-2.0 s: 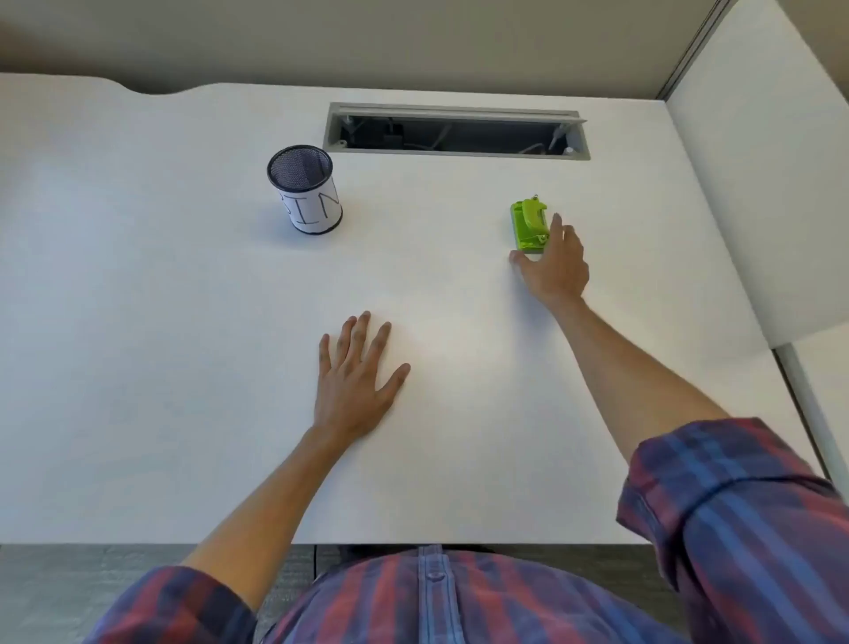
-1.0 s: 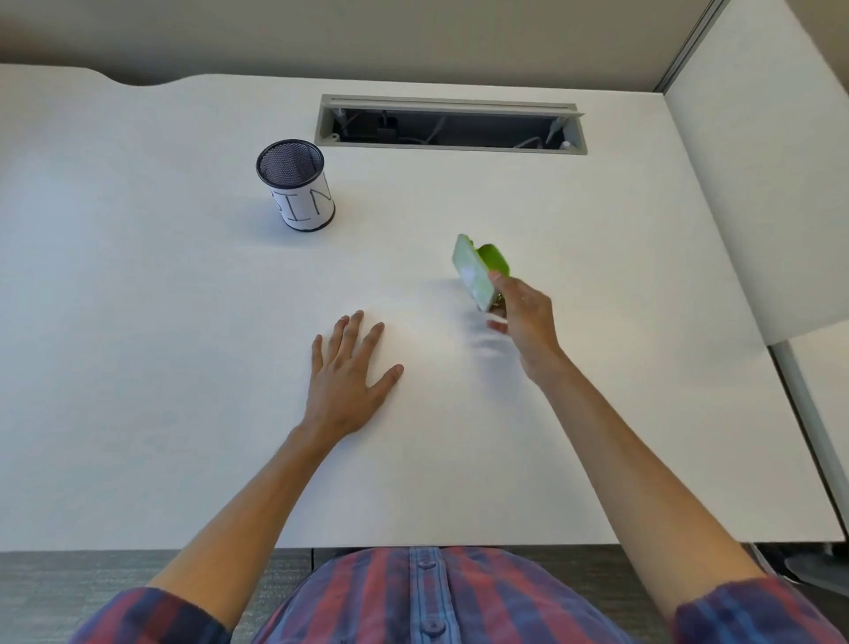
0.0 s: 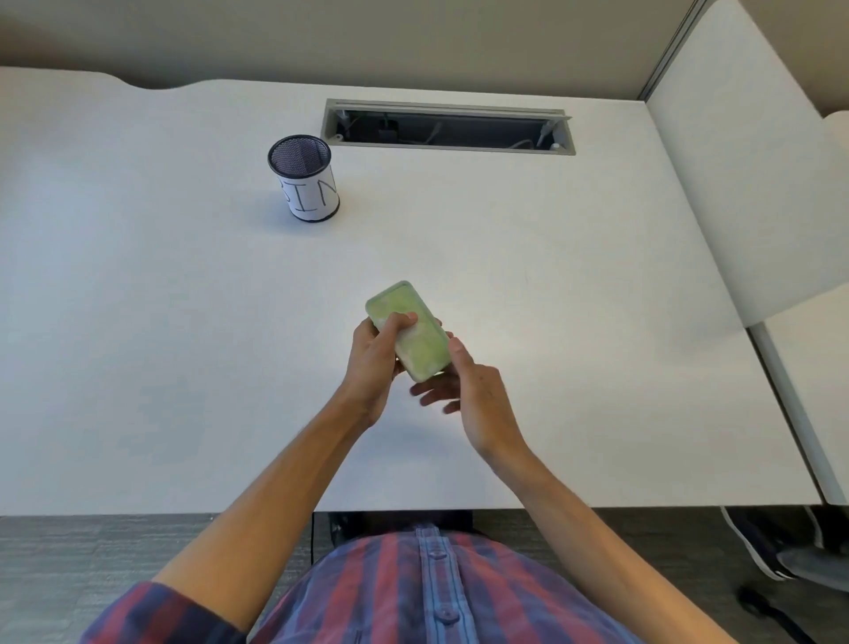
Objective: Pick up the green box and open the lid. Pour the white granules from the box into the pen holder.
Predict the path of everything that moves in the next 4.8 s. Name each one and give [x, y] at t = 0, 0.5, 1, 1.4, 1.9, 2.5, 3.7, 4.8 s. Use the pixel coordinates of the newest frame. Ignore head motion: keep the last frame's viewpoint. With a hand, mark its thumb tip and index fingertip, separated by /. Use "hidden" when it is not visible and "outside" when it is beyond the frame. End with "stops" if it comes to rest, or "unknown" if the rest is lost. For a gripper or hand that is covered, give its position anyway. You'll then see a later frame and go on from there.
green hole punch box: [410, 332] [399, 339] [400, 352] [398, 355] [404, 367] [410, 362] [403, 354] [395, 340]
translucent plastic lid: [409, 331] [398, 339] [399, 352] [396, 353] [402, 354] [421, 315] [482, 277] [458, 338]
left hand: [413, 320]/[428, 323] [406, 327]/[412, 335] [402, 324]/[416, 339] [387, 310]/[420, 333] [369, 303]/[435, 345] [387, 301]/[437, 327] [383, 297]/[430, 329] [379, 299]/[423, 309]
right hand: [457, 338]/[418, 369] [413, 380]/[418, 359] [415, 377]/[416, 368] [422, 392]/[418, 370] [434, 378]/[430, 365] [472, 309]/[467, 300] [533, 286]/[533, 277] [461, 330]/[447, 340]

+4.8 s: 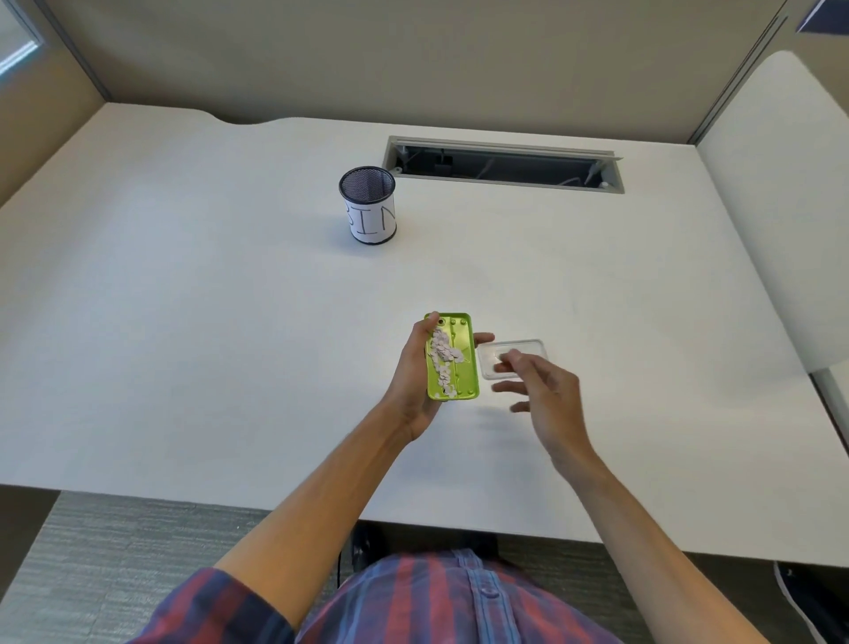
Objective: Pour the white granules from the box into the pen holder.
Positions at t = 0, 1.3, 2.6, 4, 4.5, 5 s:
green hole punch box: [451, 356] [474, 329] [473, 271] [452, 281] [431, 292] [480, 273]
translucent plastic lid: [512, 359] [530, 343] stops
mesh pen holder with white label: [369, 204] [369, 204] [370, 203] [418, 319] [415, 326] [416, 313]
left hand: [438, 316]/[480, 328] [400, 274]/[398, 290] [397, 224]/[363, 209] [446, 353]/[415, 317] [446, 354]/[417, 319] [444, 344]/[409, 310]
right hand: [514, 351]/[499, 360] [494, 330]/[460, 325] [491, 266]/[455, 265] [443, 293]/[442, 279] [432, 315]/[438, 278] [494, 275]/[471, 269]

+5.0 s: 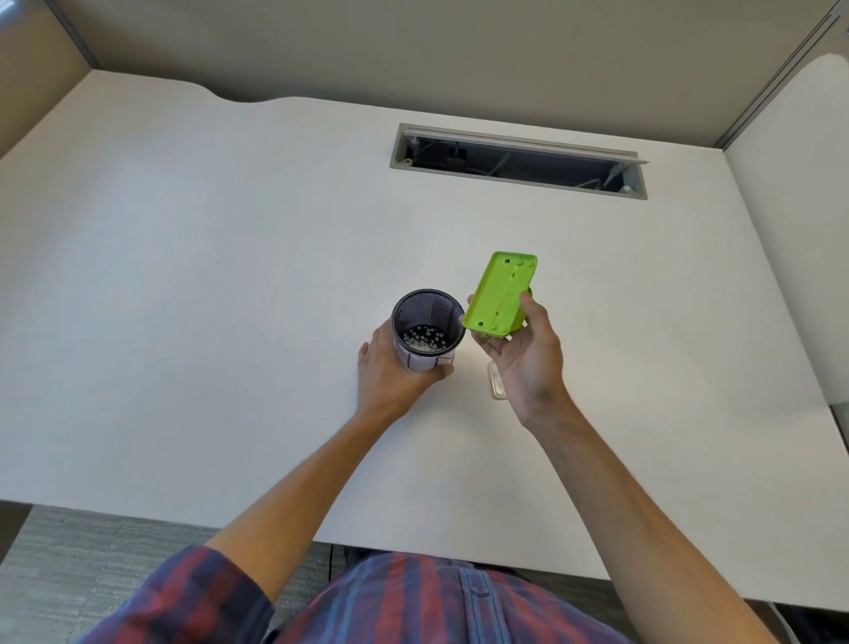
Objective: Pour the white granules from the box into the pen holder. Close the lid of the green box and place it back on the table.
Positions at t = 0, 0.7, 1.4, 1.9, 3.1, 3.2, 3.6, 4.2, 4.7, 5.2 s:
green hole punch box: [500, 293] [507, 337] [479, 372] [474, 377] [485, 395] [486, 395] [493, 397] [495, 402] [498, 410] [511, 436]
translucent plastic lid: [497, 381] [497, 381] [497, 381] [537, 384] [551, 387] [558, 385] [544, 405] [515, 426] [512, 425] [527, 455]
left hand: [455, 364]/[418, 323] [421, 387]/[424, 399] [453, 337]/[491, 355] [448, 344]/[483, 355] [464, 357]/[492, 370] [466, 357]/[495, 373] [473, 355]/[513, 387] [501, 386]/[512, 398] [506, 396]/[516, 403] [518, 424]/[524, 431]
right hand: [515, 297]/[490, 288] [523, 336]/[501, 337] [506, 367]/[491, 379] [529, 389]/[565, 360] [561, 376]/[562, 377] [568, 373]/[572, 375] [556, 408]/[551, 403] [498, 449]/[502, 430] [534, 415]/[542, 385] [515, 385]/[502, 390]

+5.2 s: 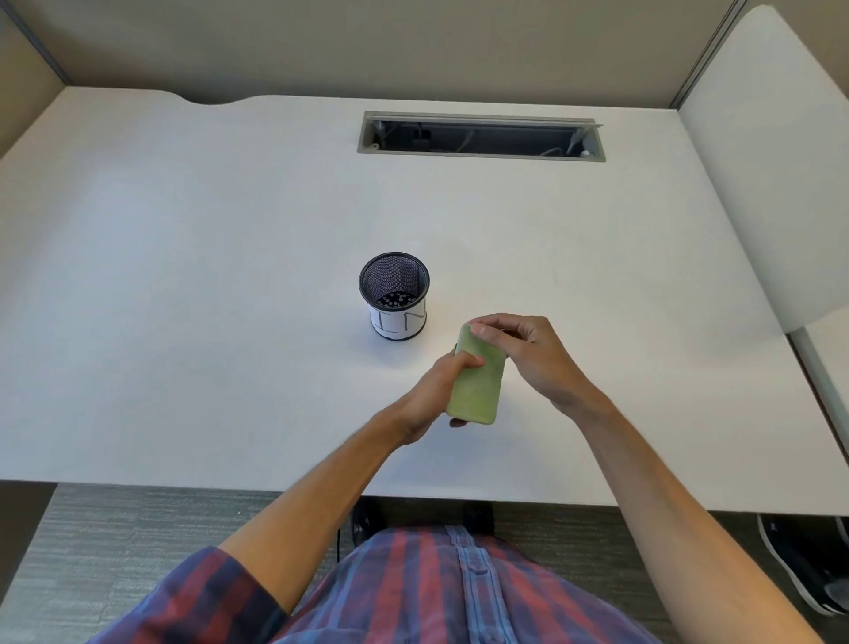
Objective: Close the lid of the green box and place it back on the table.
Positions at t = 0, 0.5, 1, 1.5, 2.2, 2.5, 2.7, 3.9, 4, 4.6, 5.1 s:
green hole punch box: [476, 374] [476, 370] [478, 366] [467, 352] [479, 349] [478, 349] [481, 353] [491, 354] [492, 355] [480, 350] [503, 325]
translucent plastic lid: [478, 373] [476, 370] [478, 366] [467, 352] [480, 349] [479, 349] [483, 353] hidden hidden hidden hidden
left hand: [480, 360]/[489, 371] [479, 356]/[494, 368] [468, 320]/[502, 343] [450, 310]/[480, 330] [453, 301]/[510, 340] [452, 302]/[504, 340] [457, 303]/[504, 332] [479, 327]/[466, 336] [478, 329]/[471, 333] [488, 332]/[475, 337] [479, 308]/[484, 324]
right hand: [474, 326]/[464, 333] [485, 327]/[477, 330] [495, 334]/[491, 328] [483, 366]/[478, 358] [460, 383]/[470, 349] [456, 381]/[469, 349] [479, 345]/[474, 354] [513, 353]/[485, 363] [514, 354]/[484, 352] [461, 380]/[489, 354] [485, 349]/[506, 337]

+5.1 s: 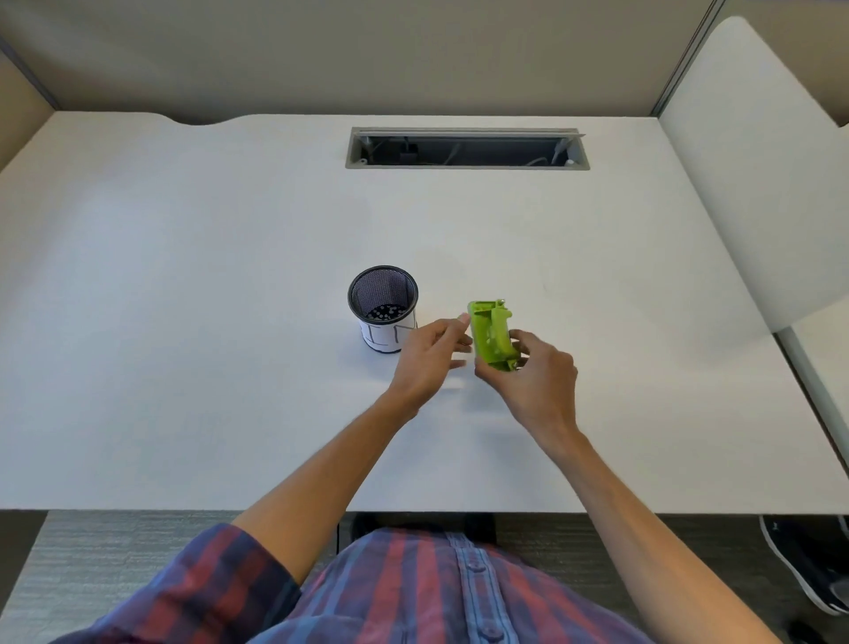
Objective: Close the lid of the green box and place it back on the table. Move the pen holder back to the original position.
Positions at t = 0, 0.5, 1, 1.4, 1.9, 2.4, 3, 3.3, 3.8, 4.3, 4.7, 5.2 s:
green hole punch box: [492, 335] [544, 275] [545, 252] [546, 233] stops
mesh pen holder with white label: [383, 308] [383, 308] [383, 308] [383, 308] [383, 308] [383, 308] [361, 275] [364, 258] [342, 211] [337, 196] stops
left hand: [467, 318]/[474, 334] [452, 377]/[436, 340] [450, 377]/[436, 339] [449, 378]/[436, 339] [448, 379]/[434, 345] [430, 362]/[420, 333] [387, 307]/[327, 290] [391, 286]/[344, 273] [366, 238]/[325, 227] [364, 234]/[317, 217] [368, 281]/[334, 259] [372, 296]/[345, 272]
right hand: [475, 359]/[496, 346] [532, 299]/[562, 280] [535, 275]/[564, 263] [541, 252]/[564, 246] [522, 276]/[558, 244] [477, 359]/[492, 323] [478, 359]/[492, 323] [477, 358]/[491, 323] [477, 358]/[492, 322] [475, 357]/[492, 320] [509, 295]/[540, 265] [512, 266]/[541, 242]

